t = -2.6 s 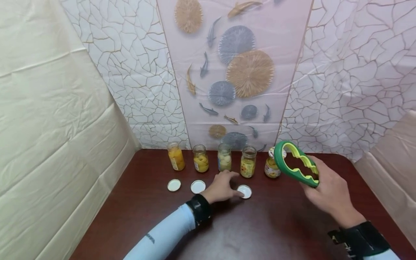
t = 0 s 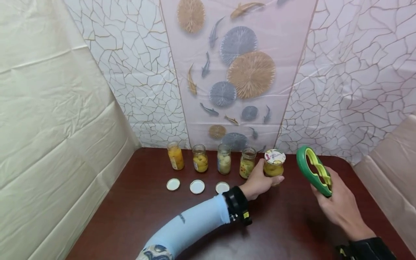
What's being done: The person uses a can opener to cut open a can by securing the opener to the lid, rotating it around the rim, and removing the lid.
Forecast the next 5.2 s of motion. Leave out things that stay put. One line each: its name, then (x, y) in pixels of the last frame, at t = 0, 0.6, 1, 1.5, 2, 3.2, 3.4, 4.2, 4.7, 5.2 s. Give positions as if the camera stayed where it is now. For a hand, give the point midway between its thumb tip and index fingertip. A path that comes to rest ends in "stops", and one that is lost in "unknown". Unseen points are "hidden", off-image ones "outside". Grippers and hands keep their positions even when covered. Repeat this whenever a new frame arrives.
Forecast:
green jar opener: (315, 171) (302, 173) (268, 175) (260, 177) (259, 178) (256, 181) (255, 181) (252, 182) (250, 184) (250, 186)
wide glass jar of yellow fruit: (274, 168) (254, 183) (257, 190) (253, 191) (254, 192) (251, 195) (250, 195) (248, 196) stops
large white lid with printed top: (275, 157) (257, 173) (263, 178) (260, 180) (261, 182) (258, 183) (257, 183) (255, 185) stops
left hand: (281, 169) (263, 180) (266, 188) (261, 190) (261, 188) (260, 193) (260, 193) (257, 193) stops
right hand: (320, 173) (307, 174) (282, 176) (278, 178) (279, 178) (268, 184) (269, 188) (262, 183) (263, 178) (264, 182)

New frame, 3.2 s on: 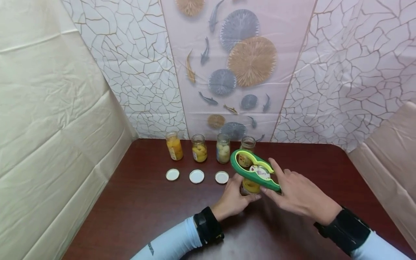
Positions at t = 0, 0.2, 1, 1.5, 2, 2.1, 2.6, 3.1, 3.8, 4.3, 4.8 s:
green jar opener: (257, 170) (255, 171) (253, 172) (251, 174) (250, 176) (251, 175) (247, 179) (247, 181) (273, 168) (301, 163) (311, 166)
wide glass jar of yellow fruit: (252, 184) (251, 184) (249, 185) (248, 186) (248, 188) (248, 188) (246, 190) (247, 193) (244, 193) (248, 185) (272, 162)
large white lid with printed top: (259, 173) (259, 173) (257, 175) (256, 176) (257, 178) (257, 178) (253, 181) (252, 182) (277, 169) (304, 165) (314, 168)
left hand: (261, 182) (261, 182) (258, 183) (257, 184) (257, 186) (258, 185) (258, 188) (258, 192) (253, 196) (257, 187) (276, 166)
right hand: (269, 174) (269, 177) (263, 172) (264, 168) (264, 172) (263, 175) (264, 186) (263, 186) (288, 174) (313, 171) (322, 175)

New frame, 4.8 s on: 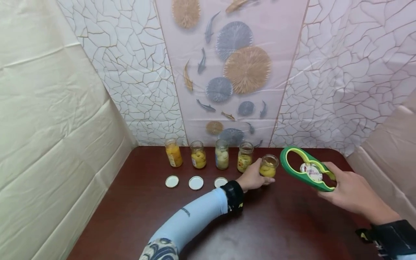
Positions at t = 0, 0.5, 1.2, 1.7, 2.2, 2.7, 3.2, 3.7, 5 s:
green jar opener: (308, 170) (307, 171) (300, 172) (283, 177) (269, 184) (270, 183) (281, 172) (299, 166) (314, 164)
wide glass jar of yellow fruit: (268, 166) (272, 158) stops
large white lid with printed top: (311, 172) (309, 173) (302, 175) (286, 179) (273, 186) (275, 186) (264, 187) (265, 181) (273, 190)
left hand: (274, 170) (274, 160) (268, 181) (264, 184) (276, 180) (277, 180) (271, 176) (270, 182) (279, 189)
right hand: (319, 179) (317, 179) (311, 180) (294, 183) (280, 189) (278, 187) (289, 179) (307, 173) (322, 172)

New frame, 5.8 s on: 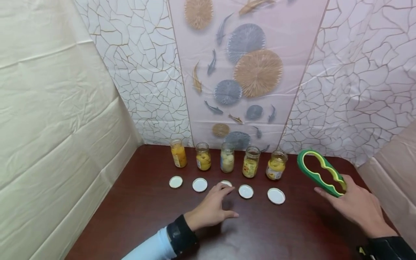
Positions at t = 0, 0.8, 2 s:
green jar opener: (322, 173) (317, 173) (313, 172)
left hand: (241, 199) (237, 204) (231, 201)
right hand: (330, 184) (327, 183) (321, 183)

